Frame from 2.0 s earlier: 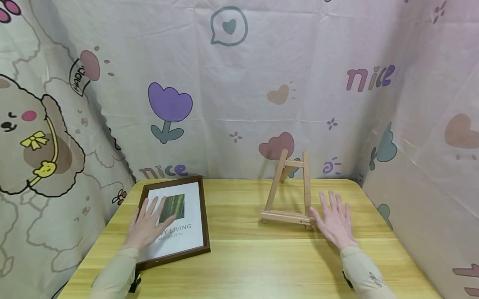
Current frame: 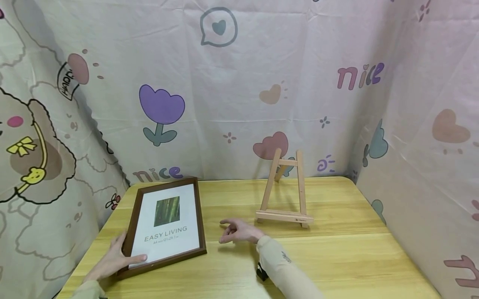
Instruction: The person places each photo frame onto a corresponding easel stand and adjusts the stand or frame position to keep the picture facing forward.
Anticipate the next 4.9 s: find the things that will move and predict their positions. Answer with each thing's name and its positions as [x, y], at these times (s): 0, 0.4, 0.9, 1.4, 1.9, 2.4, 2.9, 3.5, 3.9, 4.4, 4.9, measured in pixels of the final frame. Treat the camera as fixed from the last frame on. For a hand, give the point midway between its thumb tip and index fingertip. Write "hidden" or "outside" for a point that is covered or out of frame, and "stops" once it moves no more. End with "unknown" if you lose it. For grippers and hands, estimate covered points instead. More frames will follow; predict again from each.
brown wooden photo frame: [165, 224] [173, 224] [178, 223] [178, 223] [178, 220] [178, 214] [181, 210] [182, 207] [184, 202] [188, 199] [193, 194]
left hand: [126, 244] [133, 248] [136, 254] [136, 255] [136, 253] [137, 247] [139, 244] [143, 241] [145, 239] [150, 240] [156, 232]
right hand: [214, 234] [211, 237] [210, 238] [208, 238] [209, 237] [209, 233] [212, 228] [214, 228] [216, 225] [219, 223] [224, 218]

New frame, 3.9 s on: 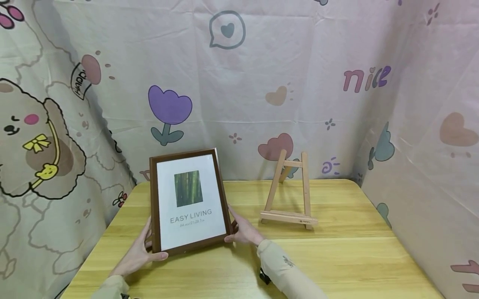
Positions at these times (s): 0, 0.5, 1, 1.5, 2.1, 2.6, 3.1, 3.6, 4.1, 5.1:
brown wooden photo frame: [190, 201] [194, 198] [199, 193] [205, 186] [217, 179] [227, 175] [238, 172] [252, 169] [264, 168] [282, 166]
left hand: [151, 236] [156, 237] [162, 230] [169, 224] [182, 217] [192, 211] [204, 207] [217, 204] [228, 202] [245, 197]
right hand: [221, 224] [224, 222] [229, 218] [237, 214] [249, 210] [259, 207] [270, 205] [285, 206] [296, 205] [312, 202]

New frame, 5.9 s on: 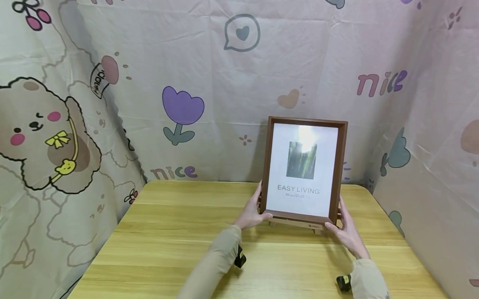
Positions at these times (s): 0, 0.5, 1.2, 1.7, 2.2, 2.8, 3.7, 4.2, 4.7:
brown wooden photo frame: [302, 171] [304, 172] [304, 172] [304, 172] [304, 172] [304, 172] [298, 172] [293, 171] [289, 171]
small wooden easel stand: [296, 223] [296, 223] [296, 223] [296, 223] [296, 223] [295, 223] [290, 223] [287, 223] [283, 223]
left hand: [263, 198] [264, 199] [264, 203] [264, 201] [264, 202] [263, 202] [258, 202] [255, 202] [251, 202]
right hand: [330, 210] [330, 212] [326, 215] [327, 215] [328, 215] [326, 214] [320, 213] [316, 212] [311, 212]

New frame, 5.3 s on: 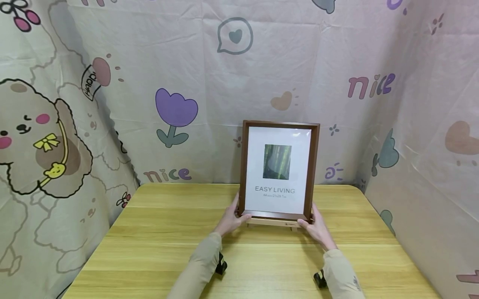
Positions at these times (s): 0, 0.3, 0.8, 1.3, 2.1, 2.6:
brown wooden photo frame: [277, 171] [275, 171] [269, 170] [263, 170] [255, 170] [252, 169]
small wooden easel stand: [272, 223] [270, 222] [266, 222] [261, 221] [253, 222] [251, 221]
left hand: [240, 204] [238, 204] [233, 204] [227, 204] [219, 205] [216, 206]
right hand: [301, 211] [298, 210] [294, 209] [288, 208] [281, 208] [277, 207]

